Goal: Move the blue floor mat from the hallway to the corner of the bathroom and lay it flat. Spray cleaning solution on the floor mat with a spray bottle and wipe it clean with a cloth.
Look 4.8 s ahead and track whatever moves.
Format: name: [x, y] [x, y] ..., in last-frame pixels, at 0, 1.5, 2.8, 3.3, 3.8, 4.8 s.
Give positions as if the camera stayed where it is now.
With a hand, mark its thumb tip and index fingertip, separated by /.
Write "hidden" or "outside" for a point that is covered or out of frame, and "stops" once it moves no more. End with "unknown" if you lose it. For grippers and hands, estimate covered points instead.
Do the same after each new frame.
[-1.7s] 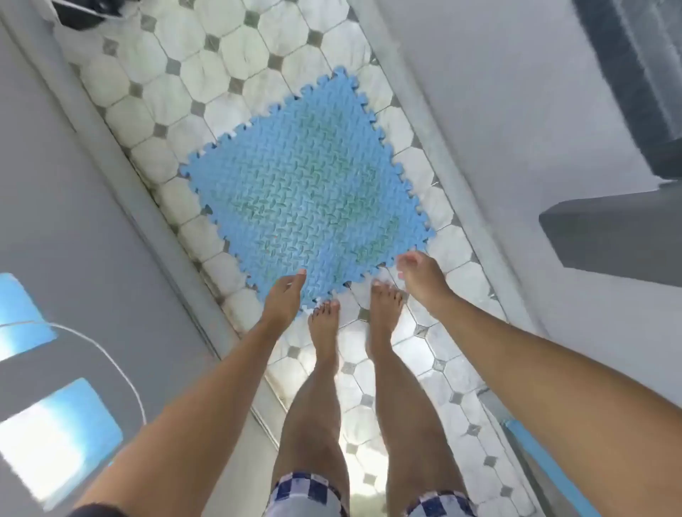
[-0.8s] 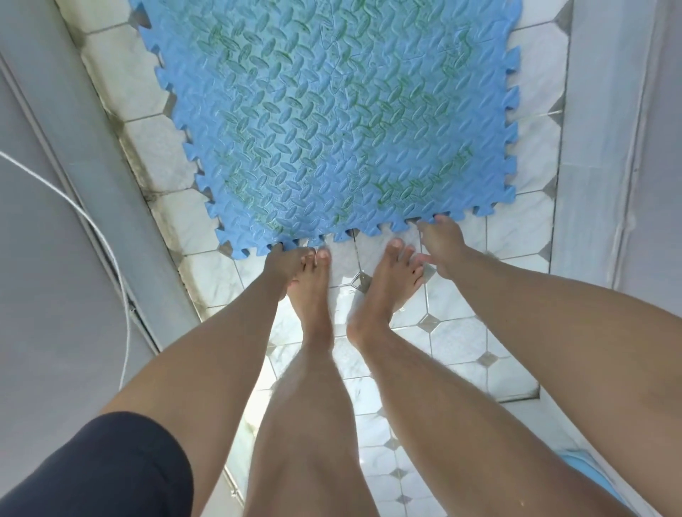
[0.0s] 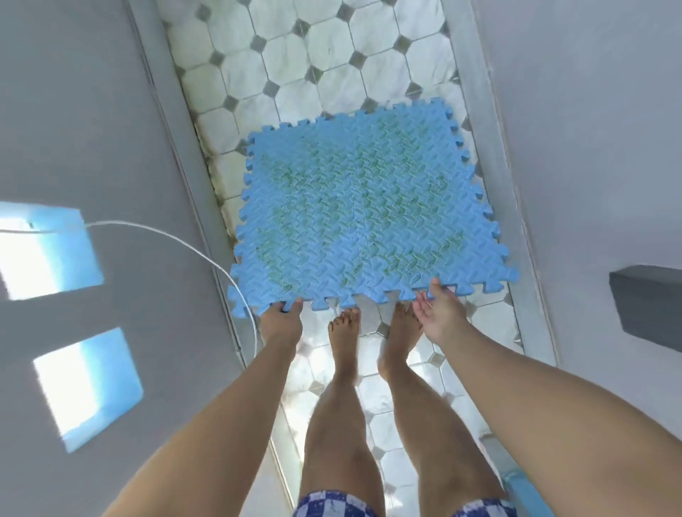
blue foam floor mat: [360, 203] [431, 516] outside outside outside [398, 495]
left hand: [298, 297]/[290, 308] outside outside outside outside unknown
right hand: [432, 280]/[430, 283] outside outside outside outside outside

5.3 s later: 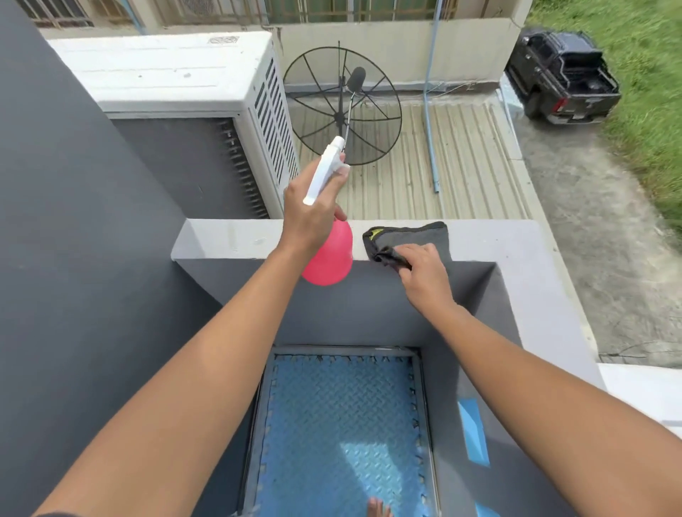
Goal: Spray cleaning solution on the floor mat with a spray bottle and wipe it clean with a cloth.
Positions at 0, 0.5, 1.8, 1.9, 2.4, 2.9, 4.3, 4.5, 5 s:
pink spray bottle: [328, 229] [278, 466] outside outside outside outside outside outside outside
dark grey and yellow cloth: [407, 243] [385, 433] [358, 434] [355, 431] [344, 438] stops
left hand: [340, 170]/[344, 164] [298, 417]/[303, 409] [292, 499]/[277, 512] [291, 501]/[279, 509] [277, 507]/outside outside outside outside outside
right hand: [402, 267]/[388, 254] [387, 424]/[382, 435] [353, 435]/[355, 441] [350, 434]/[352, 438] [339, 441]/[341, 450] [337, 443]/[343, 450] [335, 443]/[341, 449] [335, 445]/[341, 449] [335, 445]/[340, 455]

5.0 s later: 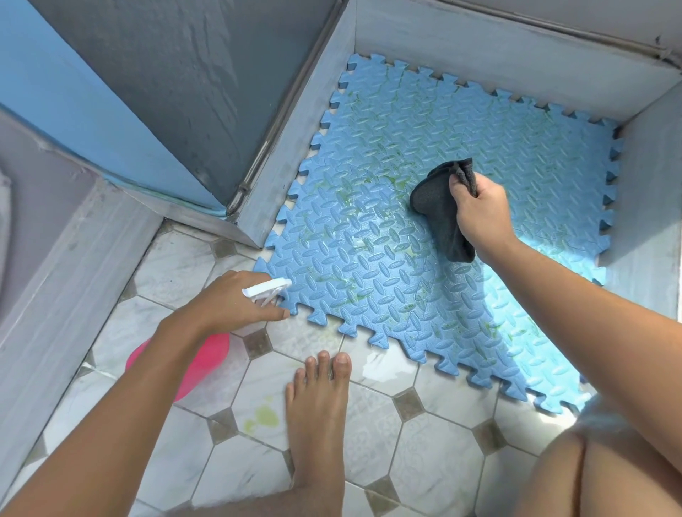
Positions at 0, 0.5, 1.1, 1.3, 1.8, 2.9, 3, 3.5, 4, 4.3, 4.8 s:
pink spray bottle: [208, 343] [234, 327] [230, 336] [238, 324] [257, 311] [245, 327] [231, 331] [238, 331] [244, 318] [252, 311] [239, 309]
dark grey and yellow cloth: [443, 208] [446, 206] [445, 205] [446, 204] [466, 191] [461, 195] [460, 196] [454, 199] [454, 199] [454, 199] [358, 194]
left hand: [289, 311]/[256, 305] [295, 261]/[258, 276] [291, 266]/[251, 281] [301, 261]/[260, 269] [329, 264]/[294, 263] [324, 303]/[297, 290] [315, 310]/[280, 293] [319, 304]/[277, 289] [323, 259]/[297, 259] [316, 236]/[286, 253] [273, 224]/[266, 248]
right hand: [454, 179]/[458, 203] [460, 174]/[466, 198] [459, 173]/[460, 197] [460, 172]/[464, 195] [484, 156]/[478, 177] [479, 159]/[471, 181] [479, 161]/[470, 183] [471, 166]/[467, 189] [470, 167]/[463, 188] [472, 165]/[468, 191] [331, 185]/[334, 181]

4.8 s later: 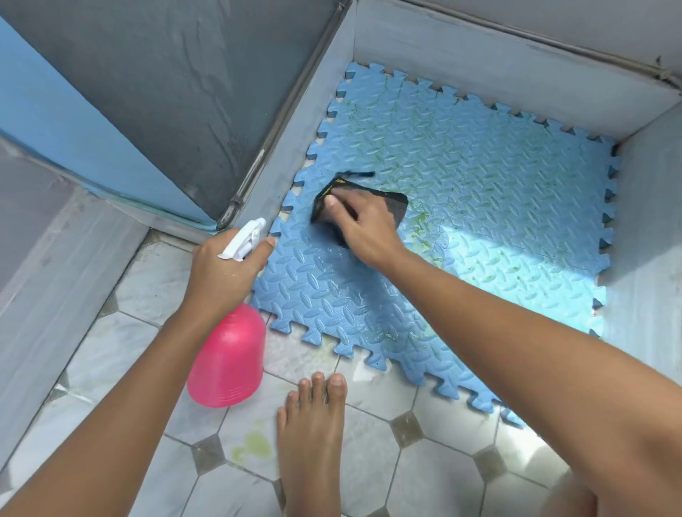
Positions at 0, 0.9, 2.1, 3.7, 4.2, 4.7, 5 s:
pink spray bottle: [230, 330] [232, 328] [310, 330] [303, 352] [288, 334] [311, 327] [359, 316]
dark grey and yellow cloth: [357, 208] [402, 212] [546, 255] [543, 253] [414, 269] [497, 368] [564, 287]
left hand: [268, 240]/[260, 265] [270, 237]/[270, 259] [404, 309]/[364, 292] [397, 370]/[357, 336] [387, 338]/[358, 347] [406, 298]/[371, 300] [458, 314]/[424, 300]
right hand: [329, 199]/[332, 194] [377, 221]/[386, 197] [536, 262]/[533, 245] [540, 248]/[538, 234] [402, 292]/[391, 274] [502, 372]/[486, 360] [559, 284]/[560, 269]

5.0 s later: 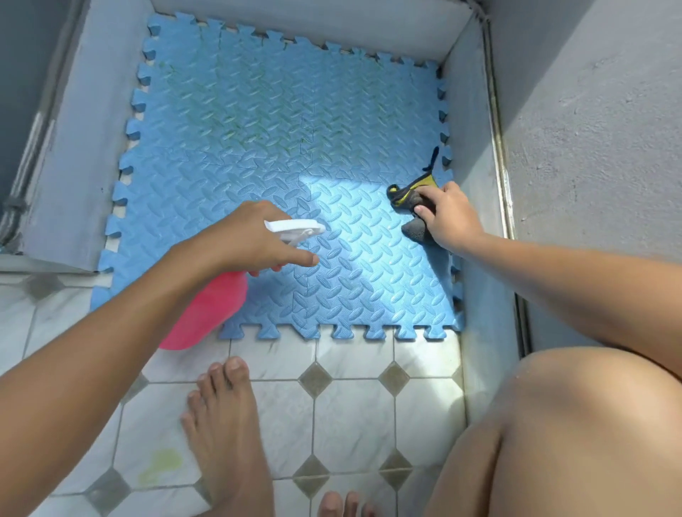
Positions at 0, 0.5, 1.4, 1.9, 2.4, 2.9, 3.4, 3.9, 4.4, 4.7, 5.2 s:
pink spray bottle: [216, 293] [226, 292] [208, 277] [247, 191] [259, 163] [270, 141] [235, 162] [235, 178] [231, 169] [243, 149] [229, 148]
dark grey and yellow cloth: [421, 208] [417, 206] [407, 193] [423, 160] [425, 161] [423, 162] [423, 163] [396, 151] [404, 100] [420, 86] [339, 71]
left hand: [318, 260]/[283, 256] [329, 257]/[289, 247] [292, 194]/[253, 202] [336, 134]/[294, 137] [341, 109]/[303, 111] [355, 99]/[319, 95] [323, 132]/[287, 128] [314, 128]/[283, 127] [307, 100]/[268, 105] [310, 79]/[269, 85] [288, 71]/[257, 86]
right hand: [416, 207]/[415, 193] [419, 205]/[412, 193] [404, 201]/[402, 185] [408, 155]/[436, 148] [399, 156]/[434, 147] [398, 156]/[433, 147] [396, 156]/[429, 149] [367, 160]/[382, 137] [389, 111]/[395, 94] [403, 85]/[418, 73] [331, 86]/[326, 68]

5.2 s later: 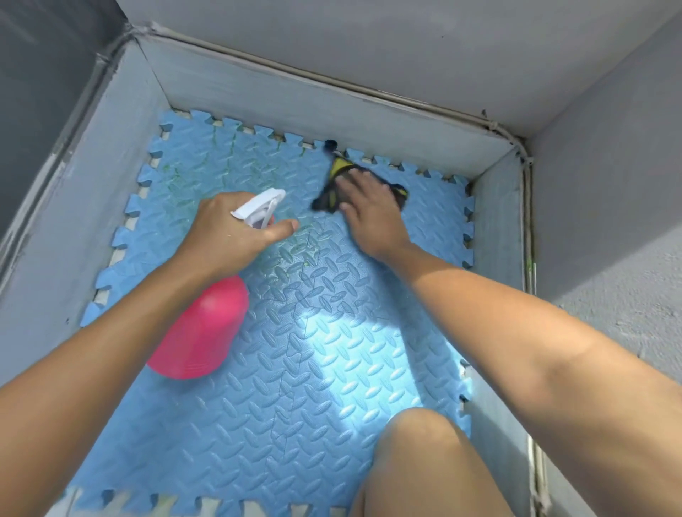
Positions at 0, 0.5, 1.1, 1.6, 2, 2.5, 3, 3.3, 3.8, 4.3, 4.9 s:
pink spray bottle: [210, 307] [174, 370] [157, 398] [136, 398] [134, 404] [126, 386] [117, 371] [127, 373] [126, 370] [125, 361] [141, 362]
dark grey and yellow cloth: [357, 188] [403, 235] stops
left hand: [293, 218]/[255, 231] [263, 268]/[217, 285] [257, 293]/[206, 308] [205, 275]/[159, 308] [217, 284]/[166, 315] [173, 259]/[136, 293] [154, 240]/[127, 277] [210, 265]/[166, 288] [198, 247]/[151, 285] [190, 236]/[139, 269] [234, 256]/[180, 273]
right hand: [346, 204]/[344, 180] [378, 250]/[384, 225] [372, 251]/[379, 225] stops

